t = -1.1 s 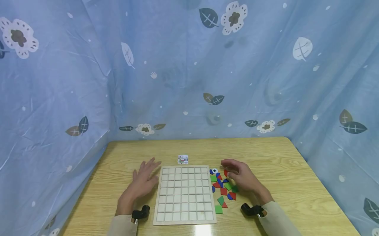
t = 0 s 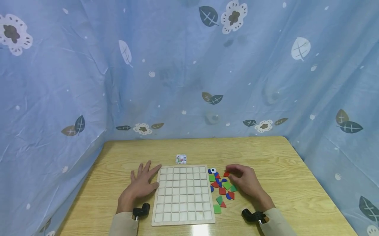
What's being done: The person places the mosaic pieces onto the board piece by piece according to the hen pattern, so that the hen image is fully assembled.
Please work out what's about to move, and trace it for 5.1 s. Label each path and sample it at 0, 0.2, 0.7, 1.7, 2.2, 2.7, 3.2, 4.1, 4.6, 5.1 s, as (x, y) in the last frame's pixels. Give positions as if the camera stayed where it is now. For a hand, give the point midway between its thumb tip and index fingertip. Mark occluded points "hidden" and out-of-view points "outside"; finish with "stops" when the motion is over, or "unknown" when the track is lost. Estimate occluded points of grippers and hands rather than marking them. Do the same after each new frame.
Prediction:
red quarter-circle mosaic piece: (227, 174) (227, 173) (205, 171) (173, 173) (170, 176) stops
right hand: (229, 173) (229, 172) (207, 170) (174, 172) (170, 176) (169, 175) (168, 175) (195, 181) (227, 179) (219, 172)

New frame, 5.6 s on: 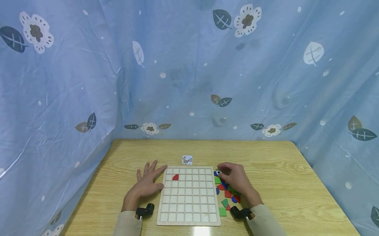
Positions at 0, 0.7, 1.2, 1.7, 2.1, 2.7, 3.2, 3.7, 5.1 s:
white eye mosaic piece: (219, 172) (220, 171) (212, 173) (188, 179) (176, 182) stops
right hand: (219, 173) (220, 171) (213, 174) (188, 180) (175, 182) (172, 183) (173, 184) (201, 195) (229, 208)

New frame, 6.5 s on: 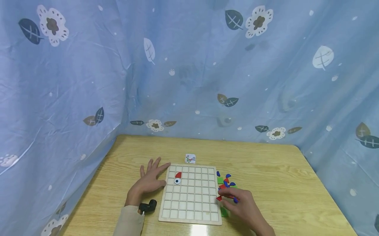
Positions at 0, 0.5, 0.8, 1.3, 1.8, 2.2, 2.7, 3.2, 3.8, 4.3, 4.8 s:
small red triangle mosaic piece: (219, 199) (186, 182) (175, 181) (172, 180) stops
light green square mosaic piece: (235, 189) (235, 189) (235, 189) (235, 189) (235, 189) (235, 189) (235, 189) (235, 189) (235, 189) (236, 187) (243, 187)
right hand: (221, 200) (186, 183) (175, 180) (169, 182) (168, 181) (168, 182) (177, 180) (219, 194) (243, 196) (238, 189) (246, 189)

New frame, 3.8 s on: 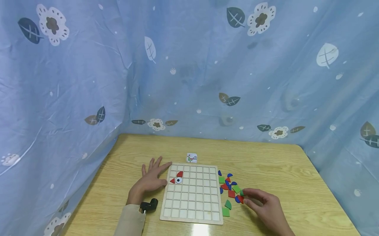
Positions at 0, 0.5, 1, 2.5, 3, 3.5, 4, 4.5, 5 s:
light green square mosaic piece: (237, 189) (238, 187) (244, 186) (238, 183) (207, 187) (183, 188) (178, 188) stops
right hand: (245, 196) (239, 189) (248, 188) (240, 183) (211, 187) (185, 188) (179, 188) (178, 188) (190, 195)

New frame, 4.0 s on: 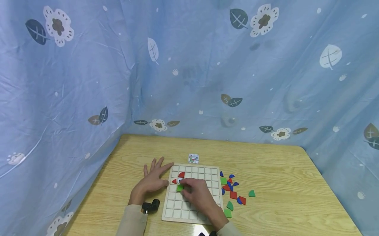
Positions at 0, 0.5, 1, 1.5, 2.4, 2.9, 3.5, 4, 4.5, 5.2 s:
light green square mosaic piece: (228, 213) (228, 213) (228, 213) (228, 213) (228, 213) (228, 214) (208, 203) (185, 197) (179, 196) (179, 196)
right hand: (181, 189) (180, 189) (192, 196) (225, 210) (229, 215) (229, 216) (211, 204) (186, 198) (179, 197) (179, 197)

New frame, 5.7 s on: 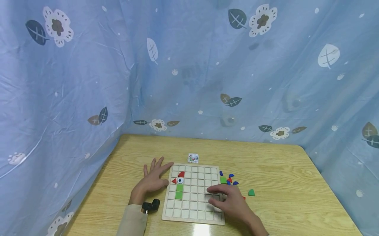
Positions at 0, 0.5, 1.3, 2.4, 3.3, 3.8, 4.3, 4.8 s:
dark green quarter-circle mosaic piece: (226, 202) (226, 203) (228, 210) (221, 208) (181, 205) (179, 204) stops
right hand: (209, 198) (230, 206) (231, 214) (223, 209) (182, 206) (177, 207) stops

